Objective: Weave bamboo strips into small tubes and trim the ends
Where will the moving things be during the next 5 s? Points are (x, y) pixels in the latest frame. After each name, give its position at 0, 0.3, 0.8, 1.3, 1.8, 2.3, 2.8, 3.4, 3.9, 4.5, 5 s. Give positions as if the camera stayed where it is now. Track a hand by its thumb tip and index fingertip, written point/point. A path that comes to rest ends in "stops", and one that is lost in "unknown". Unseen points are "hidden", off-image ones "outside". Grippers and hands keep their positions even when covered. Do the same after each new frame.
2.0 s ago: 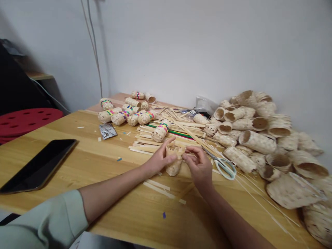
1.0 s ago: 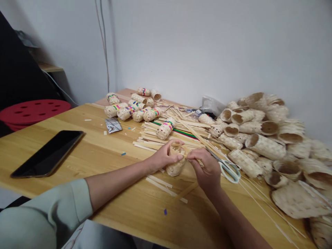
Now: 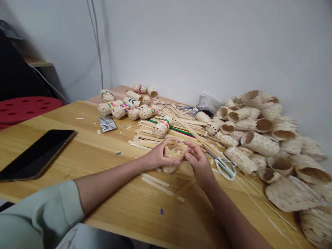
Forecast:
plain woven bamboo tube with unfinished rim: (173, 155) (174, 155) (173, 156) (173, 156) (177, 155) (176, 154) (170, 153) (169, 155) (169, 155) (171, 152) (180, 147)
left hand: (181, 164)/(179, 143) (181, 165)/(179, 143) (181, 166)/(178, 146) (180, 165)/(178, 145) (183, 172)/(181, 144) (183, 168)/(181, 144) (166, 133)/(179, 144) (173, 137)/(175, 139) (171, 139)/(173, 139) (174, 139)/(172, 130) (176, 144)/(173, 128)
right hand: (185, 153)/(184, 144) (184, 154)/(182, 143) (186, 153)/(180, 147) (184, 154)/(179, 148) (188, 150)/(184, 146) (186, 150)/(181, 148) (173, 164)/(186, 136) (169, 173)/(179, 140) (169, 173)/(179, 138) (169, 167)/(182, 138) (184, 152)/(187, 137)

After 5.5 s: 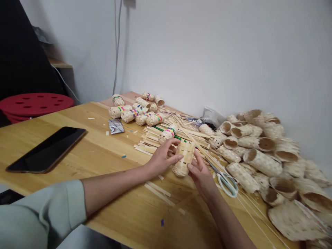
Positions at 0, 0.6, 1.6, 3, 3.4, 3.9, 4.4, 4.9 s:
plain woven bamboo tube with unfinished rim: (184, 158) (188, 154) (179, 156) (199, 159) (189, 163) stops
left hand: (182, 157)/(181, 144) (187, 161)/(183, 145) (180, 153)/(188, 156) (198, 144)/(199, 140) (186, 151)/(186, 151) (188, 155)/(189, 150) (187, 156)/(189, 153) (185, 157)/(188, 153)
right hand: (188, 163)/(190, 147) (192, 159)/(197, 146) (183, 173)/(183, 155) (192, 164)/(198, 152) (183, 170)/(188, 159) (199, 165)/(186, 159) (206, 156)/(189, 154) (207, 155)/(186, 155)

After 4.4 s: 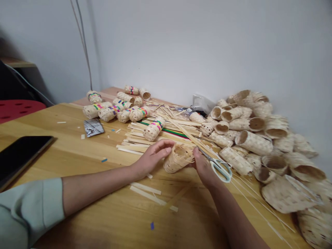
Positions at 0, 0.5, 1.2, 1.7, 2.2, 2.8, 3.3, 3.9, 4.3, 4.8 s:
plain woven bamboo tube with unfinished rim: (179, 158) (177, 158) (175, 157) (175, 157) (173, 154) (174, 154) (170, 159) (175, 156) (180, 155) (180, 156)
left hand: (173, 149)/(176, 146) (172, 150)/(176, 145) (170, 149)/(174, 145) (169, 148)/(172, 144) (167, 141)/(172, 138) (172, 145)/(173, 138) (172, 144)/(175, 144) (172, 146)/(183, 157) (174, 153)/(182, 162) (176, 170)/(178, 148)
right hand: (194, 146)/(177, 146) (196, 144)/(175, 148) (185, 148)/(174, 144) (187, 146)/(174, 144) (170, 165)/(172, 147) (170, 163)/(177, 142) (182, 153)/(179, 143) (193, 146)/(191, 149) (195, 144)/(194, 144) (171, 171)/(179, 142)

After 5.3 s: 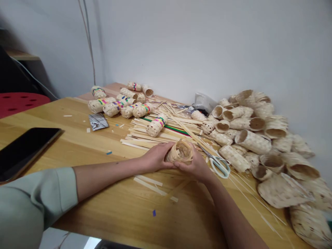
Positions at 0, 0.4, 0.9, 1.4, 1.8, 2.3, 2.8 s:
plain woven bamboo tube with unfinished rim: (181, 153) (182, 151) (192, 142) (194, 142) (193, 142) (193, 140) (196, 141)
woven tube with green, blue and pink stripes: (157, 125) (157, 125) (162, 119) (176, 135) (176, 136) (175, 137) (128, 72)
left hand: (178, 167)/(180, 148) (179, 168)/(180, 143) (167, 128)/(164, 113) (177, 145)/(181, 127) (177, 144)/(181, 132) (171, 133)/(180, 135) (128, 74)/(122, 66)
right hand: (174, 162)/(178, 144) (179, 156)/(182, 141) (192, 143)/(191, 138) (195, 141)/(193, 132) (196, 140)/(192, 132) (203, 137)/(189, 135) (203, 137)/(191, 136)

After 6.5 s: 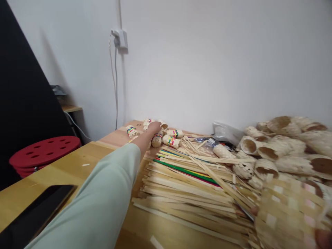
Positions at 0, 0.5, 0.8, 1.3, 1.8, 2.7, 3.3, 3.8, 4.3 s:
small plain woven bamboo tube: hidden (162, 127) (171, 113) (192, 155) (213, 179) (207, 177) (229, 200) (199, 164) (199, 162)
left hand: (163, 128)/(161, 126) (167, 128)/(163, 122) (168, 111)/(173, 111) (190, 158)/(193, 145) (221, 205)/(211, 167) (214, 203)/(200, 166) (232, 238)/(230, 235) (202, 177)/(201, 173) (208, 177)/(199, 172)

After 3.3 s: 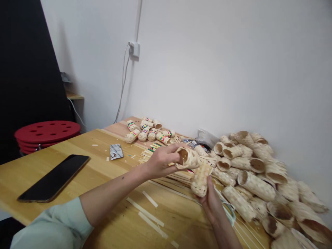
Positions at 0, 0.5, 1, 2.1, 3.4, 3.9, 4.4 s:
plain woven bamboo tube with unfinished rim: (201, 178) (202, 178) (202, 178) (202, 177) (193, 174) (186, 175) (184, 177)
small plain woven bamboo tube: (187, 158) (177, 143) (178, 143) hidden (142, 142) stops
left hand: (184, 169)/(183, 167) (176, 145)/(177, 148) (179, 147)/(177, 149) unknown
right hand: (207, 174)/(198, 172) (206, 175)/(197, 173) (207, 175)/(199, 172) (208, 175)/(200, 171) (188, 184)/(193, 174) (188, 186)/(189, 169) (186, 185)/(185, 174)

